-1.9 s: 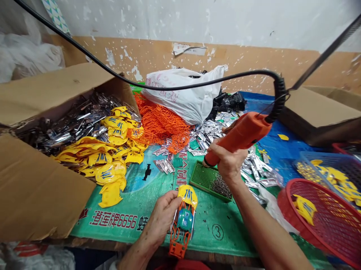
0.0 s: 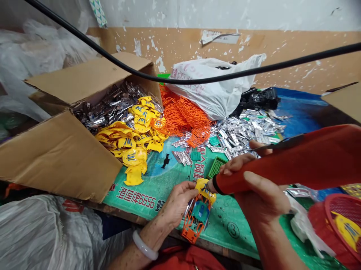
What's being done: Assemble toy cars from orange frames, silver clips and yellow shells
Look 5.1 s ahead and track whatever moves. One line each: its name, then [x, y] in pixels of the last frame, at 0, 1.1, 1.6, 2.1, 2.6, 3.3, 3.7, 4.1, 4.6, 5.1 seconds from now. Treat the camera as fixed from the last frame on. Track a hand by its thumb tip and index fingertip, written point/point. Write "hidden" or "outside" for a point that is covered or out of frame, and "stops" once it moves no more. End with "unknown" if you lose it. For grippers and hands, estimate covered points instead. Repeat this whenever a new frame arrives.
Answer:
orange electric screwdriver: [293, 163] [297, 132] [288, 132] [304, 151] [292, 160] [291, 162] [288, 163] [290, 165] [292, 166] [285, 166]
left hand: [203, 191]/[201, 190] [206, 191]/[205, 195] [205, 190]/[201, 198] [202, 186]/[201, 191] [203, 188]/[202, 188] [203, 188]/[202, 188] [205, 186]/[202, 187] [206, 187]/[203, 189] stops
right hand: [242, 173]/[253, 144] [254, 135]/[260, 135] [246, 136]/[248, 139] [250, 156]/[268, 135] [228, 169]/[239, 152] [221, 171]/[229, 163] [222, 171]/[229, 165] [224, 172]/[230, 166] stops

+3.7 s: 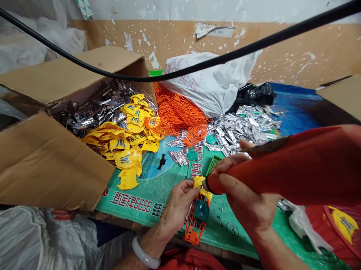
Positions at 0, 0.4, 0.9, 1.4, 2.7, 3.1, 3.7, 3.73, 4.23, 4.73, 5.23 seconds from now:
orange electric screwdriver: [293, 167] [296, 168] [297, 169] [290, 170] [294, 166] [311, 161] [337, 153] [326, 152] [317, 127] stops
toy car with yellow shell: [199, 210] [198, 211] [198, 212] [199, 212] [198, 213] [199, 211] [195, 221] [195, 223] outside outside outside
left hand: [203, 188]/[200, 188] [203, 188]/[200, 190] [203, 190]/[201, 191] [203, 191]/[201, 191] [199, 189]/[196, 190] [200, 186]/[196, 190] [192, 197]/[191, 193] [192, 199]/[191, 195] [190, 252]/[190, 234] outside outside
right hand: [219, 174]/[227, 166] [222, 175]/[228, 168] [224, 177]/[232, 167] [224, 175]/[230, 167] [221, 174]/[236, 149] unknown

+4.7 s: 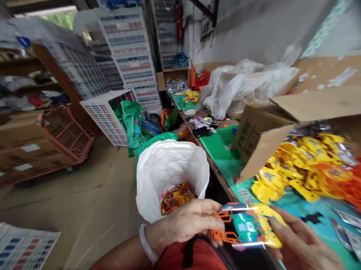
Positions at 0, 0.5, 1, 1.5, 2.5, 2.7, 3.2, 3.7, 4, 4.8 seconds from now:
toy car with yellow shell: [247, 226] [181, 189] hidden hidden hidden hidden hidden hidden hidden hidden
orange car frame: hidden hidden hidden hidden outside [325, 225] hidden hidden hidden [335, 230]
left hand: [231, 228]/[236, 223] [172, 195]/[171, 195] [229, 212]/[235, 218] [349, 252]/[352, 257] outside outside/[360, 223] outside outside outside outside
right hand: [263, 214]/[260, 203] [193, 180]/[192, 173] [248, 202]/[242, 197] outside outside outside outside outside outside outside

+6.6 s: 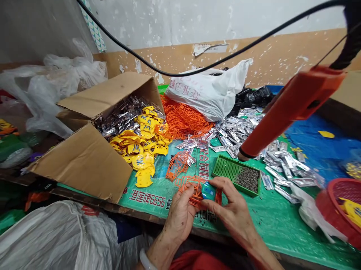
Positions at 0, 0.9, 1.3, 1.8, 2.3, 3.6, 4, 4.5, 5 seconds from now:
teal plastic cockpit piece: [209, 191] [204, 192] [203, 194] [204, 196] [203, 197] [204, 197] [206, 199] [205, 199] [207, 195]
left hand: [195, 186]/[199, 185] [197, 187]/[201, 186] [197, 188]/[200, 187] [197, 191]/[199, 191] [198, 193]/[200, 193] [207, 200]/[203, 188] [208, 201]/[207, 189] [209, 200]/[207, 191] [211, 195]/[213, 185]
right hand: [203, 199]/[206, 184] [199, 200]/[202, 185] [198, 201]/[200, 189] [200, 203]/[200, 189] [201, 205]/[200, 190] [205, 204]/[205, 196] [207, 205]/[208, 199] [208, 206]/[209, 201] [207, 200]/[209, 195]

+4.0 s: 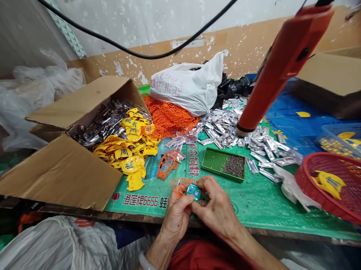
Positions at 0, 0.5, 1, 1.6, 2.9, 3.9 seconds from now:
orange electric screwdriver: [280, 69] [280, 69] [280, 69] [280, 69] [230, 112] [231, 112]
orange car frame: [187, 190] [187, 190] [189, 184] [198, 185] [199, 183] [199, 182]
teal plastic cockpit piece: [193, 192] [193, 192] [195, 188] [199, 182] [200, 180] [200, 178]
left hand: [195, 193]/[194, 183] [196, 193]/[195, 185] [199, 187]/[200, 177] [201, 183]/[201, 177] [202, 179]/[203, 175] [201, 179]/[202, 174]

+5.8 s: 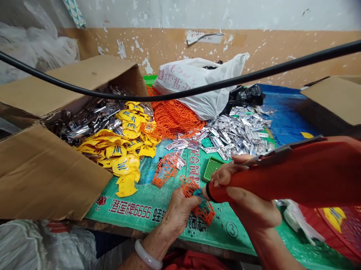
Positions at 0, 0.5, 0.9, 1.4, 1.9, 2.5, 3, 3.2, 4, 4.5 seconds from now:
orange electric screwdriver: [293, 174] [334, 166] [296, 130] [259, 130] [256, 131] [255, 131] [255, 130] [254, 131] [325, 147] [315, 154]
orange car frame: [198, 201] [202, 199] [202, 195] [202, 195] [204, 196] [203, 198] [199, 194] [198, 192] stops
teal plastic cockpit piece: [200, 197] [205, 196] [205, 194] [204, 193] [204, 194] [202, 193] [198, 190] [197, 189] stops
left hand: [207, 200]/[208, 192] [209, 201]/[209, 196] [207, 195]/[204, 196] [207, 194]/[205, 195] [208, 194]/[205, 193] [205, 192]/[203, 189] [200, 189]/[196, 184] [200, 188]/[196, 181] stops
right hand: [230, 188]/[237, 161] [253, 183]/[263, 145] [243, 139]/[252, 137] [224, 137]/[230, 139] [224, 137]/[228, 138] [222, 137]/[227, 139] [222, 137]/[227, 139] [221, 138]/[226, 139] [254, 158]/[267, 132] [244, 171]/[259, 139]

